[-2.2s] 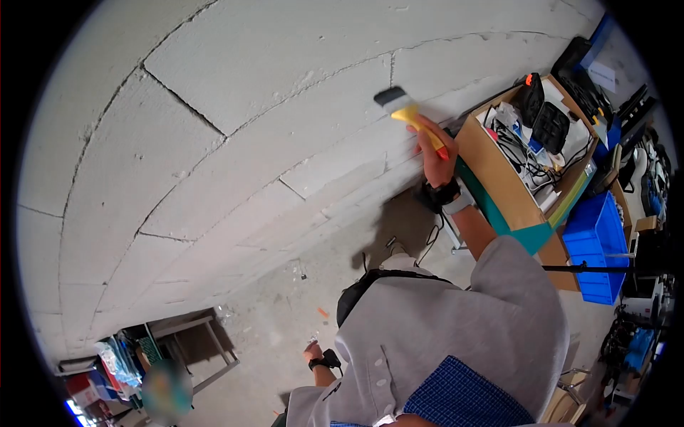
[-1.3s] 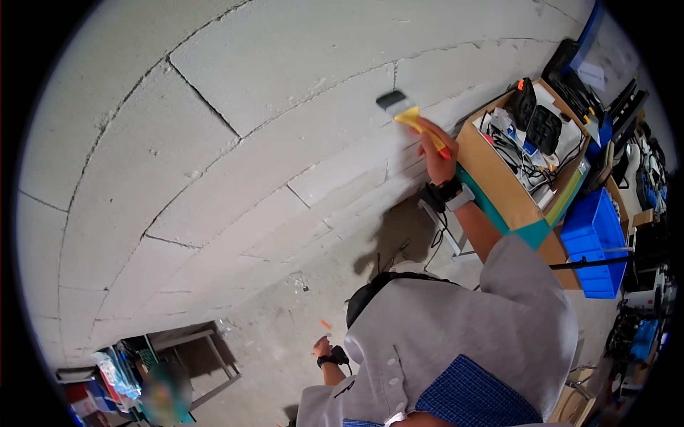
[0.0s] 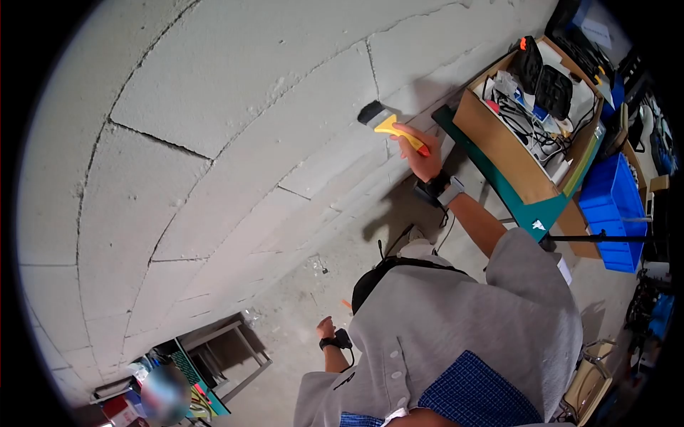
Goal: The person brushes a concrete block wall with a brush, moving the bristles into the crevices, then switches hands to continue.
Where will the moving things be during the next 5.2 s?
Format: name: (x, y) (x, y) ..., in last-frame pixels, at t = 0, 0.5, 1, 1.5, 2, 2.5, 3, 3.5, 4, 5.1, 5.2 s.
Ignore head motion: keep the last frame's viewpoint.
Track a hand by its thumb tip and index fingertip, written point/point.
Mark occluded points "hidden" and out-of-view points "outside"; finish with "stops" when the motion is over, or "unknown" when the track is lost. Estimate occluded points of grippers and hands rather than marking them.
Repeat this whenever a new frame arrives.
yellow-handled paintbrush: (389, 126) (391, 126) (366, 86) (352, 88) (352, 106) (367, 110) (372, 111) (372, 120) (374, 122) (379, 124) (369, 113)
left hand: (328, 316)/(329, 312) (326, 312)/(328, 308) (334, 306)/(338, 305) (336, 309)/(338, 310) (334, 322)/(334, 319) (333, 321)/(334, 316) (318, 310)/(319, 307) (316, 306)/(317, 302) (315, 299)/(316, 295) (320, 304)/(322, 302) (322, 305)/(323, 303)
right hand: (401, 134)/(395, 121) (402, 135)/(398, 121) (389, 107)/(382, 81) (370, 107)/(366, 83) (368, 119)/(365, 101) (385, 119)/(379, 104) (387, 129)/(382, 110) (387, 135)/(381, 119) (388, 139)/(383, 122) (393, 141)/(388, 125) (386, 132)/(380, 113)

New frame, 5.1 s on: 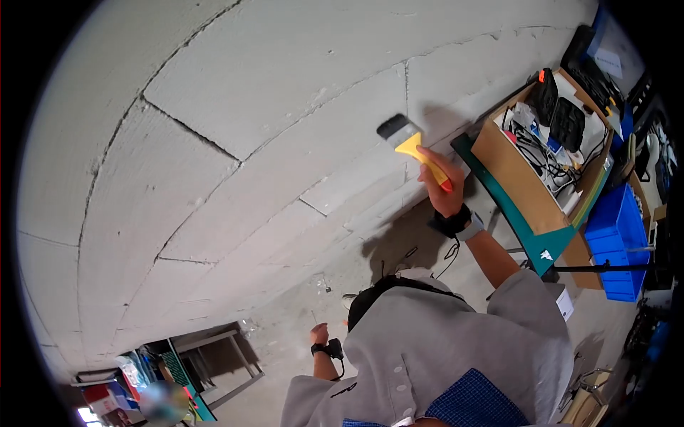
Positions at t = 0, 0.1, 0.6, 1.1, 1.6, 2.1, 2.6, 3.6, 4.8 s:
yellow-handled paintbrush: (411, 146) (406, 133) (383, 123) (385, 119) (387, 128) (388, 143) (390, 155) (396, 149) (402, 160)
right hand: (423, 164)/(420, 148) (421, 154)/(417, 135) (401, 148)/(394, 128) (402, 145)/(396, 124) (405, 149)/(399, 131) (403, 157)/(397, 138) (403, 166)/(398, 149) (409, 165)/(405, 150) (412, 172)/(409, 158)

